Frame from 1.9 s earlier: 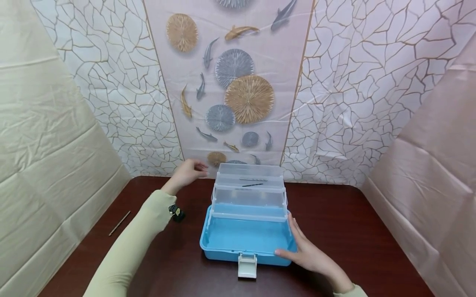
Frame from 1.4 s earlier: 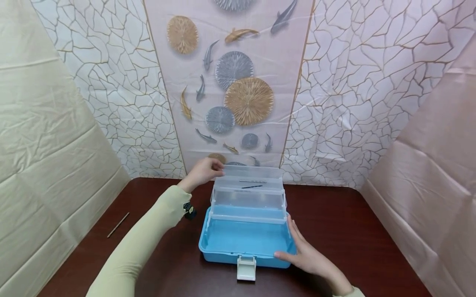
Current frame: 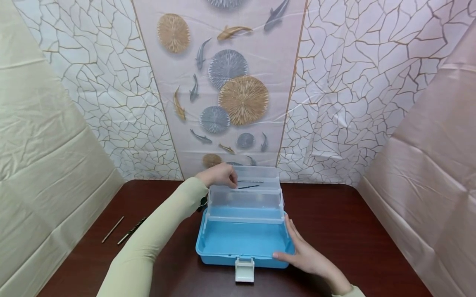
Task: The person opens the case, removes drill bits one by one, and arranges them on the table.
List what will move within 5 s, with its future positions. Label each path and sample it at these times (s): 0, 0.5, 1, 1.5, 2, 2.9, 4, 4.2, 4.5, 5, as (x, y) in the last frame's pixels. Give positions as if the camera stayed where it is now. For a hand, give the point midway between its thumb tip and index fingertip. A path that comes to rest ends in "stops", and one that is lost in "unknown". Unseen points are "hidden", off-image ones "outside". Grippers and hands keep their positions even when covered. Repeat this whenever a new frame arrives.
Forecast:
black drill bit with silver shank: (248, 186) (248, 185) (247, 184) (246, 184) (245, 182) (236, 172) (181, 165) (171, 167) (155, 170) (137, 183)
left hand: (241, 187) (242, 187) (240, 187) (237, 186) (237, 183) (233, 175) (178, 172) (169, 174) (153, 178) (135, 192)

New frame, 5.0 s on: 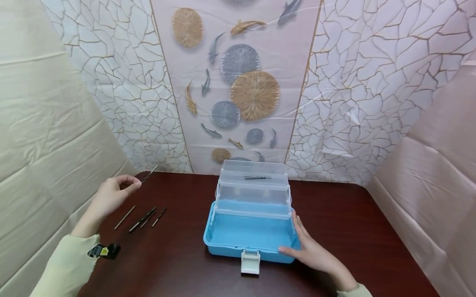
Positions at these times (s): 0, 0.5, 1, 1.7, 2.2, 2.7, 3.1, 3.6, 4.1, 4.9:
black drill bit with silver shank: (150, 174) (151, 194) (156, 201) (167, 206) (171, 210) (172, 214) stops
left hand: (148, 183) (148, 203) (155, 211) (166, 215) (170, 218) (169, 221) stops

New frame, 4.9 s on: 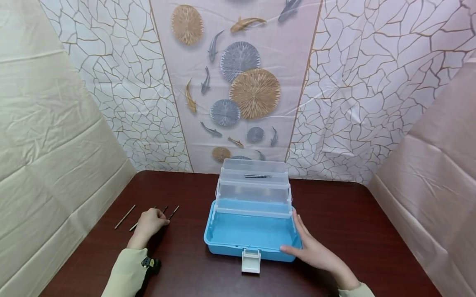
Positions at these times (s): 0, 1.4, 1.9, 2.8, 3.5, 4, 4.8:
short black drill bit: (256, 177) (256, 177) (256, 177) (256, 177) (256, 177) (263, 181) (266, 176)
left hand: (173, 221) (218, 175) (239, 169) (260, 174) (262, 177) (263, 180) (267, 174)

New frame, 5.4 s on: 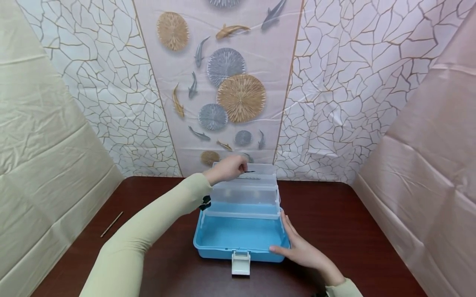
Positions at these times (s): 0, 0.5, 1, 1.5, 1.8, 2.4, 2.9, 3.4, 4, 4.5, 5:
short black drill bit: (248, 172) (214, 161) (180, 158) (159, 167) (154, 174) (152, 186) (155, 197) (164, 206) (173, 215) stops
left hand: (249, 169) (214, 160) (181, 159) (161, 170) (156, 178) (155, 190) (157, 198) (170, 204) (176, 216) stops

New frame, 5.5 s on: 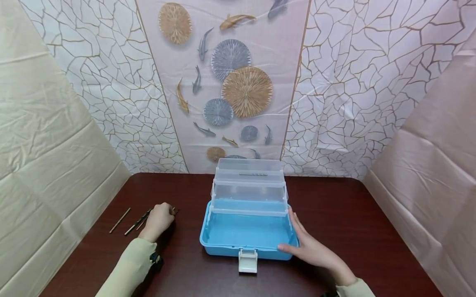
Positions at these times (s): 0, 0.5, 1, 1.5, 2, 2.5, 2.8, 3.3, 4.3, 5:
left hand: (178, 216) (174, 216) (173, 216) (174, 215) (182, 195) (208, 163) (222, 152) (244, 152) (261, 174) (258, 176)

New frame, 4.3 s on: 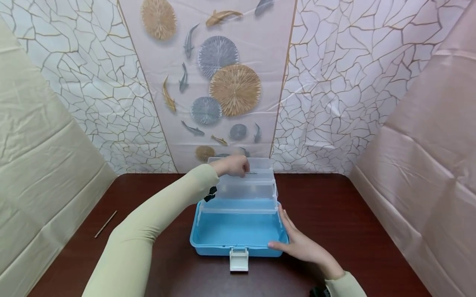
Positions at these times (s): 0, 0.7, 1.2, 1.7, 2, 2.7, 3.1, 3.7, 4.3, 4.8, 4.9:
silver drill bit: (249, 173) (249, 173) (247, 175) (248, 175) (250, 176) (252, 167) (246, 155) (210, 135) (174, 138) (165, 153) (166, 156)
left hand: (251, 173) (248, 174) (250, 173) (250, 174) (249, 175) (257, 165) (250, 153) (216, 135) (185, 135) (174, 147) (175, 151)

